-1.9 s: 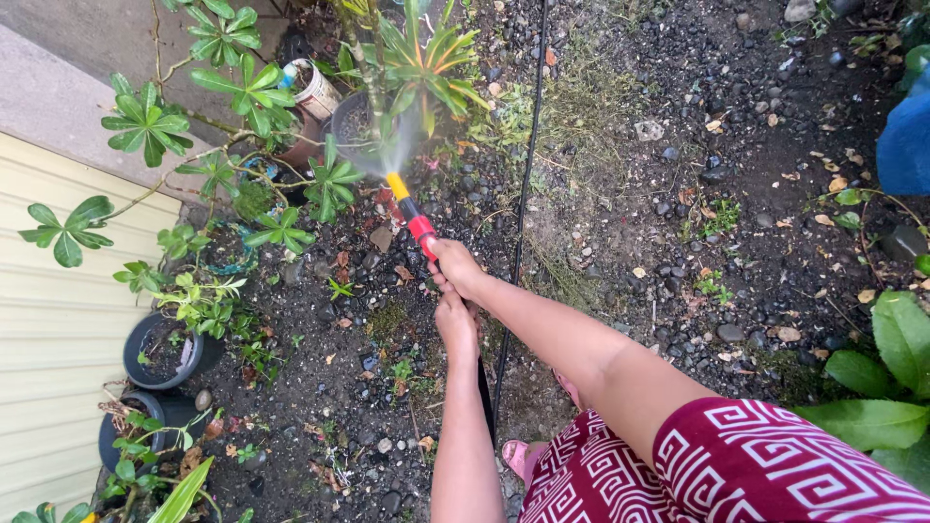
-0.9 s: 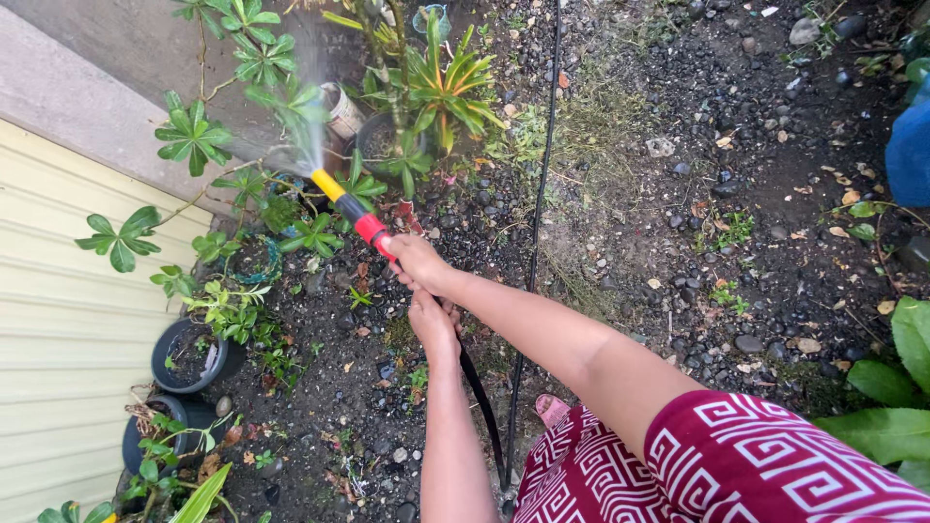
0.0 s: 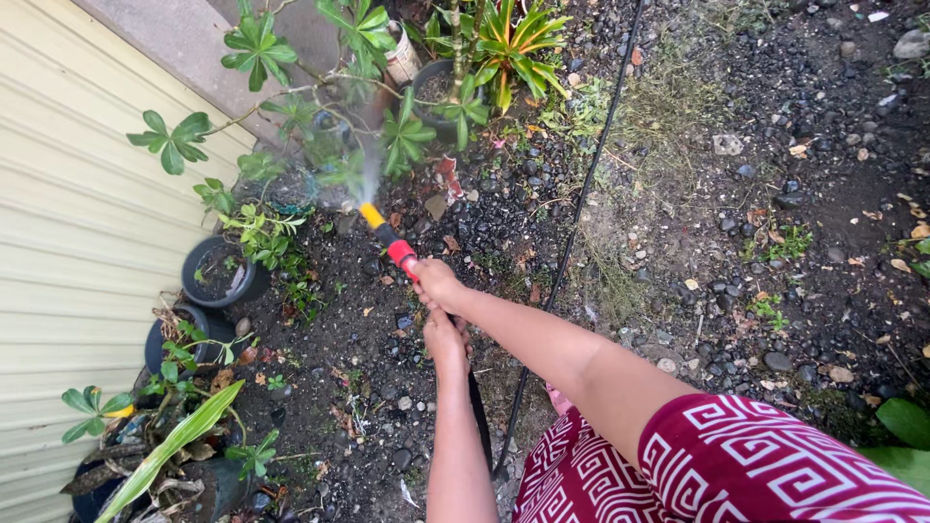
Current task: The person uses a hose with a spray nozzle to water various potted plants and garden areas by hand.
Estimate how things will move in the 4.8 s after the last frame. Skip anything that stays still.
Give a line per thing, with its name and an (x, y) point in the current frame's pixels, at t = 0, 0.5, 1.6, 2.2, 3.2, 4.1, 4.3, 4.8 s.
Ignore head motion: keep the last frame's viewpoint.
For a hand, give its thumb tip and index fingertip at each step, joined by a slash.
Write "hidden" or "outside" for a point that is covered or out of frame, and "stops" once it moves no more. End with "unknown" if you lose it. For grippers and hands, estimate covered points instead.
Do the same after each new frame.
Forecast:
black hose with red and yellow spray nozzle: (398, 250) (448, 222) (409, 187) (456, 194) (486, 166) (482, 97) (457, 57) (473, 71)
left hand: (430, 301)/(455, 318) (463, 279)/(484, 299) (446, 249)/(470, 265) (476, 252)/(498, 273) (502, 222)/(519, 248) (501, 177)/(522, 197) (489, 149)/(508, 173) (498, 162)/(518, 185)
right hand: (414, 267)/(413, 275) (457, 239)/(452, 250) (428, 209)/(425, 218) (461, 212)/(459, 227) (489, 184)/(485, 199) (491, 124)/(484, 138) (469, 87)/(463, 103) (488, 101)/(476, 107)

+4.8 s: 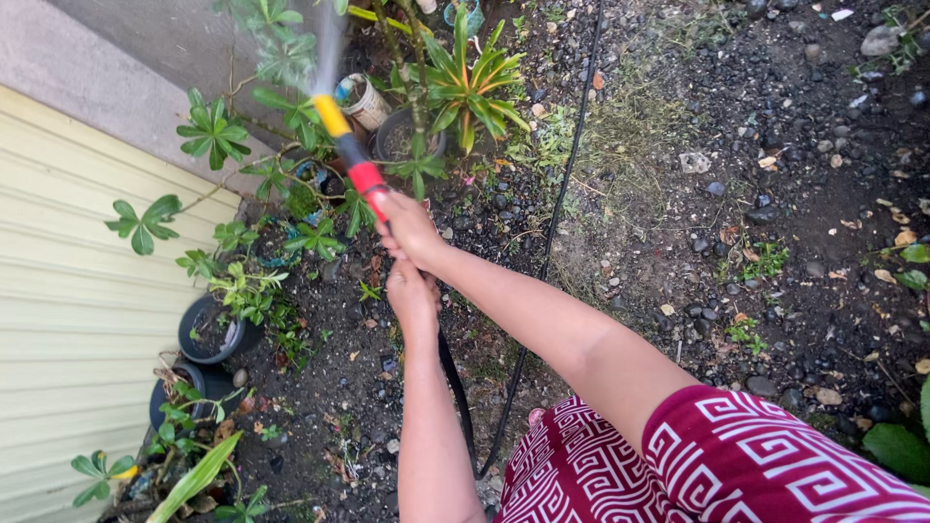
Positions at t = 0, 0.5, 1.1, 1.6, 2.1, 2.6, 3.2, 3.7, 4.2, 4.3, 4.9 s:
black hose with red and yellow spray nozzle: (363, 176) (429, 241) (428, 234) (457, 216) (447, 225) (437, 256) (451, 243) (370, 296) (300, 376) (296, 382) (327, 314)
left hand: (398, 254)/(422, 272) (443, 293)/(466, 314) (442, 286)/(463, 309) (470, 264)/(487, 286) (468, 274)/(488, 288) (458, 299)/(478, 321) (465, 291)/(486, 311) (400, 348)/(425, 361) (343, 419)/(371, 427) (339, 427)/(368, 435) (355, 373)/(380, 386)
right hand: (382, 201)/(374, 205) (438, 256)/(437, 267) (436, 249)/(434, 259) (464, 230)/(461, 241) (458, 240)/(456, 250) (446, 268)/(444, 282) (459, 256)/(456, 268) (384, 308)/(382, 321) (317, 384)/(316, 398) (311, 390)/(312, 404) (340, 328)/(337, 339)

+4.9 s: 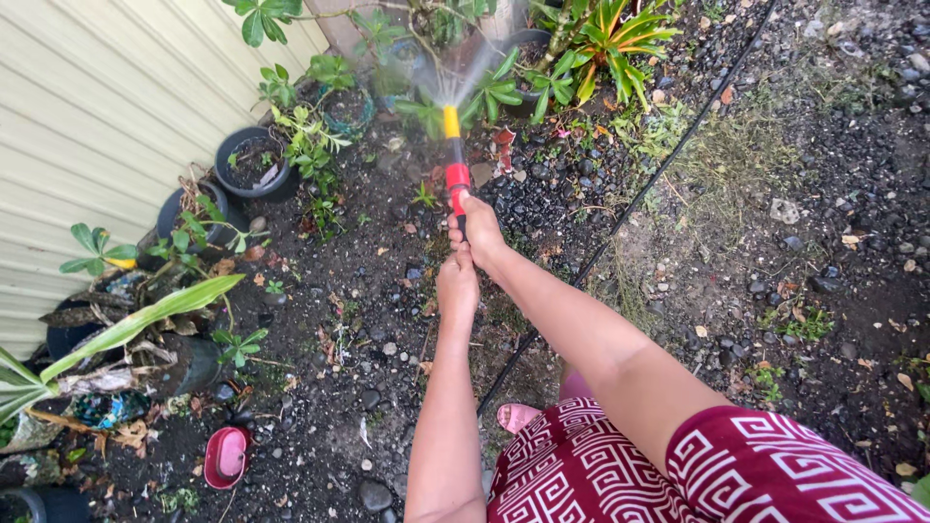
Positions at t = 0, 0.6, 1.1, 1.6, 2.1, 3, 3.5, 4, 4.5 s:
black hose with red and yellow spray nozzle: (458, 174) (449, 149) (408, 168) (368, 215) (271, 322) (276, 333) (362, 243) (311, 312) (248, 400)
left hand: (463, 244)/(473, 270) (461, 218)/(473, 241) (434, 227)/(453, 248) (399, 276)/(421, 291) (328, 369)/(358, 376) (337, 369)/(369, 373) (398, 298)/(422, 313) (361, 357)/(393, 362) (321, 428)/(355, 424)
right hand: (463, 194)/(453, 205) (457, 169)/(447, 180) (418, 184)/(412, 198) (381, 232)/(379, 244) (292, 330)/(294, 346) (299, 339)/(304, 355) (377, 257)/(374, 270) (330, 321)/(333, 334) (274, 404)/(283, 417)

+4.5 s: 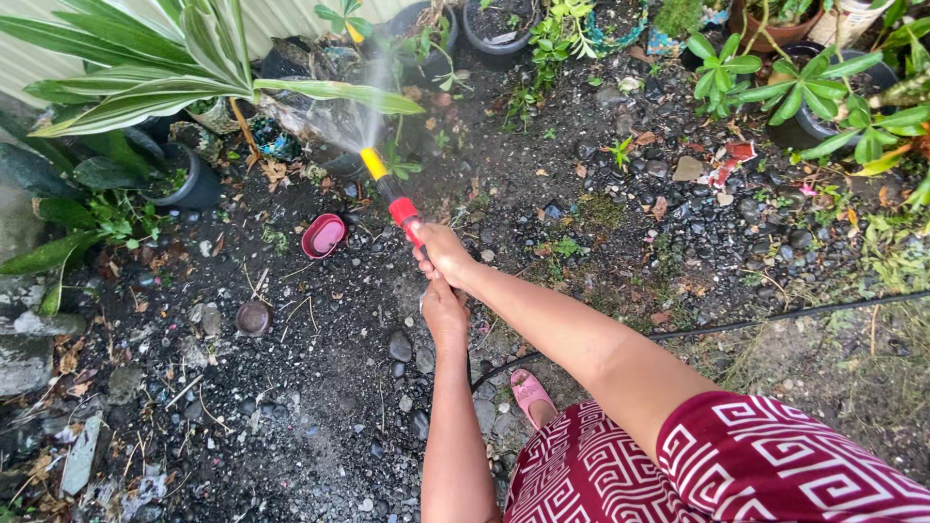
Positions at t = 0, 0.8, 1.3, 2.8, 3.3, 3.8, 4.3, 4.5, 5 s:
black hose with red and yellow spray nozzle: (403, 209) (373, 208) (404, 225) (426, 176) (414, 166) (413, 118) (453, 78) (460, 73) (390, 75)
left hand: (436, 272)/(458, 290) (405, 276)/(429, 294) (429, 286)/(450, 308) (448, 239)/(471, 257) (428, 229)/(447, 256) (435, 187)/(454, 211) (484, 137)/(504, 159) (484, 136)/(506, 156) (417, 130)/(441, 149)
right hand: (417, 227)/(415, 242) (388, 227)/(383, 242) (416, 240)/(417, 256) (437, 191)/(432, 208) (425, 181)/(419, 199) (428, 139)/(421, 156) (466, 94)/(463, 114) (472, 91)/(468, 109) (405, 90)/(403, 110)

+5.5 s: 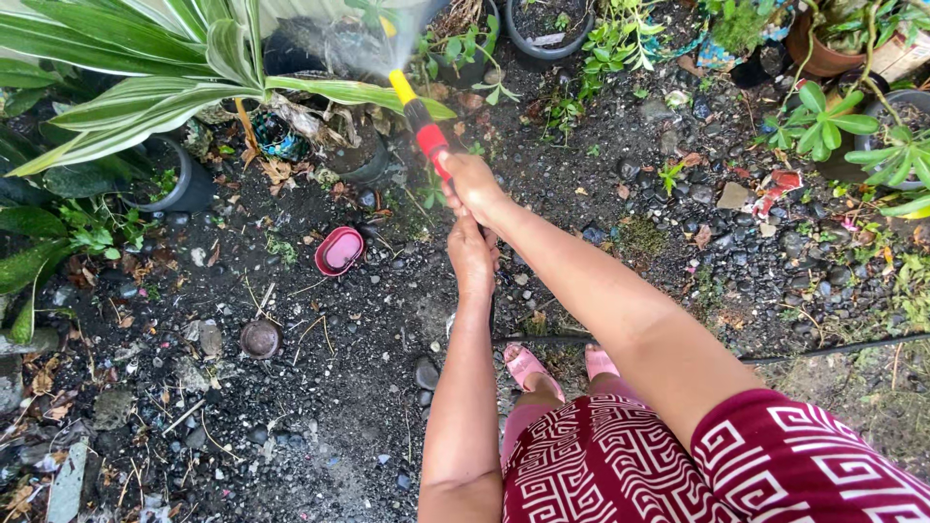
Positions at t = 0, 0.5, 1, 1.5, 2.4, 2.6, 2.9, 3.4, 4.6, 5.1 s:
black hose with red and yellow spray nozzle: (430, 139) (445, 124) (469, 92) (476, 79) (564, 76) (522, 70) (461, 102) (382, 121) (288, 161) (382, 166)
left hand: (459, 207)/(485, 230) (478, 189)/(500, 213) (500, 153)/(522, 174) (511, 133)/(530, 152) (566, 140)/(574, 169) (536, 139)/(550, 167) (493, 162)/(513, 180) (427, 183)/(453, 202) (367, 208)/(397, 208) (428, 214)/(457, 231)
right hand: (443, 154)/(440, 174) (460, 139)/(457, 159) (481, 111)/(481, 129) (489, 96)/(488, 110) (566, 93)/(560, 107) (531, 86)/(523, 103) (475, 115)/(471, 134) (399, 135)/(400, 156) (316, 175)/(323, 189) (399, 175)/(399, 195)

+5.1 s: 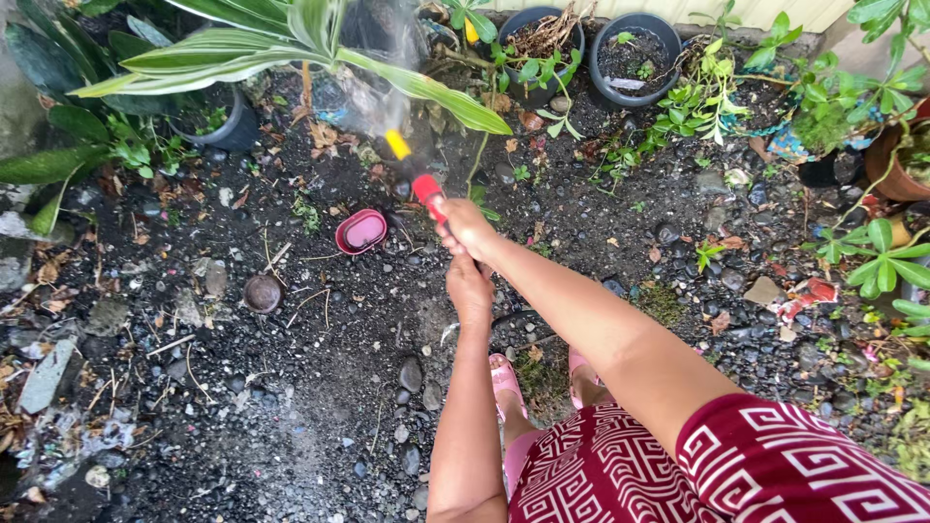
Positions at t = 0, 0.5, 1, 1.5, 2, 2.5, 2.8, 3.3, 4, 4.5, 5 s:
black hose with red and yellow spray nozzle: (426, 187) (469, 220) (436, 196) (450, 216) (408, 180) (391, 135) (437, 194) (429, 234) (481, 200) (418, 220) (427, 214)
left hand: (457, 247)/(481, 270) (493, 270)/(514, 288) (465, 252)/(488, 270) (474, 266)/(495, 286) (442, 247)/(467, 264) (440, 216)/(466, 228) (463, 250)/(493, 274) (457, 283)/(483, 301) (492, 261)/(508, 273) (446, 278)/(468, 289) (452, 272)/(471, 284)
right hand: (439, 200)/(435, 219) (480, 231)/(478, 247) (449, 208)/(445, 224) (461, 227)/(461, 244) (421, 194)/(421, 212) (412, 155)/(412, 172) (451, 205)/(448, 224) (443, 243)/(443, 259) (491, 211)/(485, 226) (431, 234)/(427, 248) (438, 227)/(435, 241)

